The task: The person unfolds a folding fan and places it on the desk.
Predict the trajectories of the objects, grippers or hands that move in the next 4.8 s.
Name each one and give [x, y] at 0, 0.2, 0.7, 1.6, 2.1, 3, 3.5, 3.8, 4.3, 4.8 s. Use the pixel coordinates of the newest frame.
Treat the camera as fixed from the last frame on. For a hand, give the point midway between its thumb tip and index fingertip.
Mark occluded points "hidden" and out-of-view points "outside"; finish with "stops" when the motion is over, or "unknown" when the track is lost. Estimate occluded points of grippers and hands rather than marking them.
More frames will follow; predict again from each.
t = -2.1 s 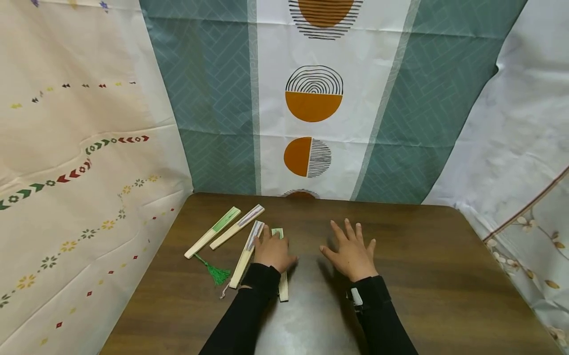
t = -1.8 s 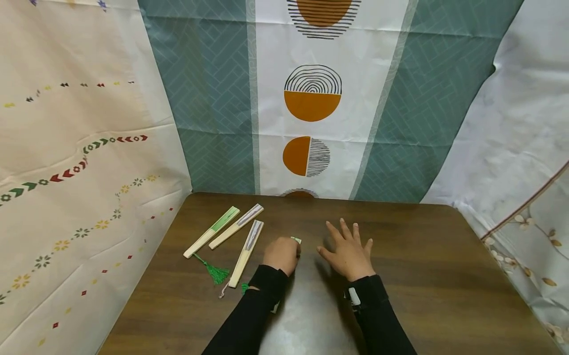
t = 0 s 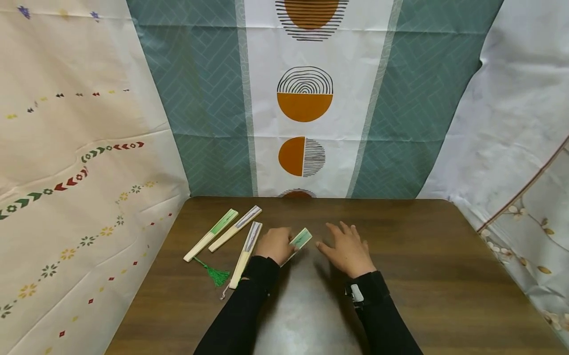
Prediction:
green folding fan with tassel: [286, 256] [299, 240] [315, 239] [315, 235] [316, 231] [317, 227] [317, 223] [317, 221] [317, 218] [318, 215]
left hand: [293, 247] [302, 226] [311, 222] [311, 229] [309, 228] [305, 223] [302, 220] [301, 219] [298, 218] [295, 216]
right hand: [320, 234] [317, 227] [311, 233] [315, 235] [318, 233] [322, 228] [326, 226] [328, 224] [331, 222] [334, 220]

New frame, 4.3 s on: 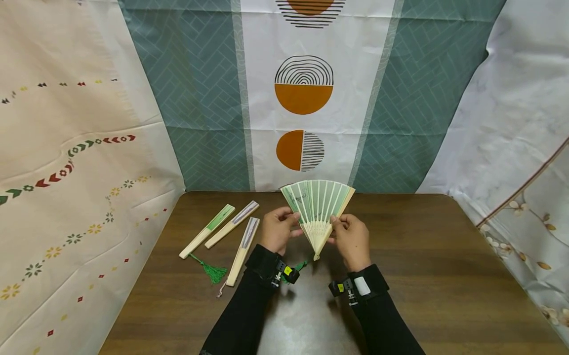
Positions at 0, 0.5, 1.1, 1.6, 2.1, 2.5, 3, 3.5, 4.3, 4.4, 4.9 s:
green folding fan with tassel: [317, 215] [317, 212] [319, 208] [319, 203] [320, 199] [321, 195] [322, 184] [325, 177] [401, 194] [413, 199] [425, 219]
left hand: [296, 215] [293, 213] [291, 210] [287, 209] [284, 208] [283, 206] [276, 204] [276, 203] [350, 202] [365, 203] [382, 209]
right hand: [330, 218] [333, 216] [336, 215] [340, 215] [344, 212] [347, 212] [353, 210] [360, 209] [428, 224] [440, 230] [454, 242]

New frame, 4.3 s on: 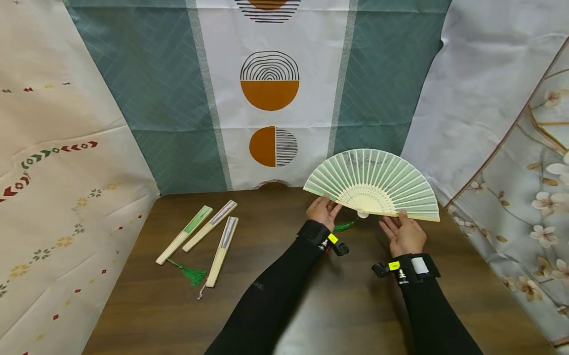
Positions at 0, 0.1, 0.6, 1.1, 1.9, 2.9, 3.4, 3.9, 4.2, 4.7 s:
green folding fan with tassel: [370, 183] [382, 188] [396, 206] stops
white floral folding fan with cord: [222, 251] [222, 251] [222, 251] [222, 251] [222, 251] [223, 252] [229, 246] [266, 226] [273, 224] [278, 226]
left hand: [324, 195] [339, 195] [357, 200] [358, 203] [327, 206] [228, 236] [235, 235] [264, 211] [272, 212] [275, 215]
right hand: [397, 211] [409, 216] [424, 226] [427, 227] unknown

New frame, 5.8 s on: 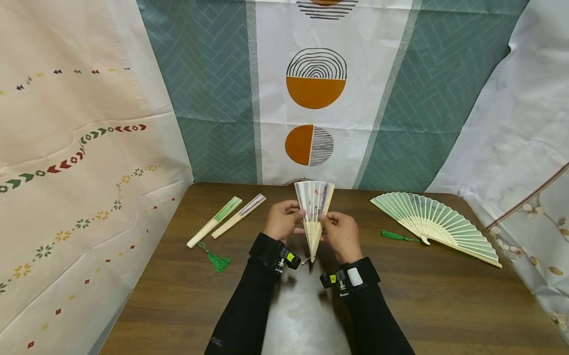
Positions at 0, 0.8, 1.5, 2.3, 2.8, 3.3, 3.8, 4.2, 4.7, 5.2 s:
white floral folding fan with cord: [313, 217] [317, 209] [318, 203] [321, 196] [321, 193] [322, 190] [322, 186] [324, 182] [325, 177] [328, 176]
left hand: [303, 210] [298, 204] [294, 201] [288, 197] [287, 196] [285, 196] stops
right hand: [318, 216] [329, 212] [334, 209] [342, 206] [345, 205] [348, 205] [352, 205] [355, 204] [358, 205] [362, 206]

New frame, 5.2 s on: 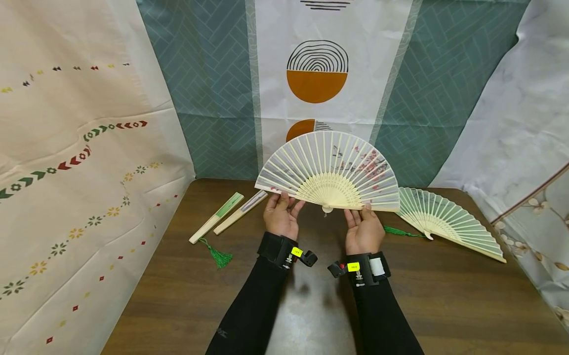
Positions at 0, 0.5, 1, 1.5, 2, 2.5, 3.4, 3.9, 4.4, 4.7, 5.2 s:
white floral folding fan with cord: [329, 173] [350, 186] [402, 236] [405, 252] [402, 254] [399, 255] stops
white floral folding fan: [240, 212] [240, 212] [240, 212] [240, 212] [240, 212] [240, 212] [240, 212] [239, 214] [254, 233] [256, 237] [296, 231]
left hand: [283, 191] [303, 196] [350, 222] [357, 234] [355, 238] [351, 241] [294, 206] [257, 222] [258, 230] [259, 234] [296, 221]
right hand: [364, 202] [383, 221] [434, 270] [446, 298] [443, 299] [443, 297] [397, 257] [289, 239] [284, 244] [285, 243] [307, 223]

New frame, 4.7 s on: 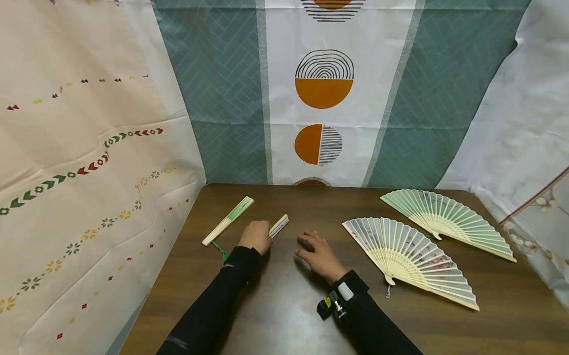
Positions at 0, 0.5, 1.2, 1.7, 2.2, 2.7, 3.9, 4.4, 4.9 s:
white floral folding fan: [266, 239] [306, 230] [321, 228] [323, 223] [326, 219] [327, 212] [332, 200] [335, 196] [335, 191]
left hand: [268, 236] [305, 221] [318, 219] [317, 219] [313, 215] [309, 211] [301, 206] stops
right hand: [294, 244] [316, 224] [319, 225] [324, 226] [332, 223] [340, 220] [354, 216] [360, 215] [364, 216]

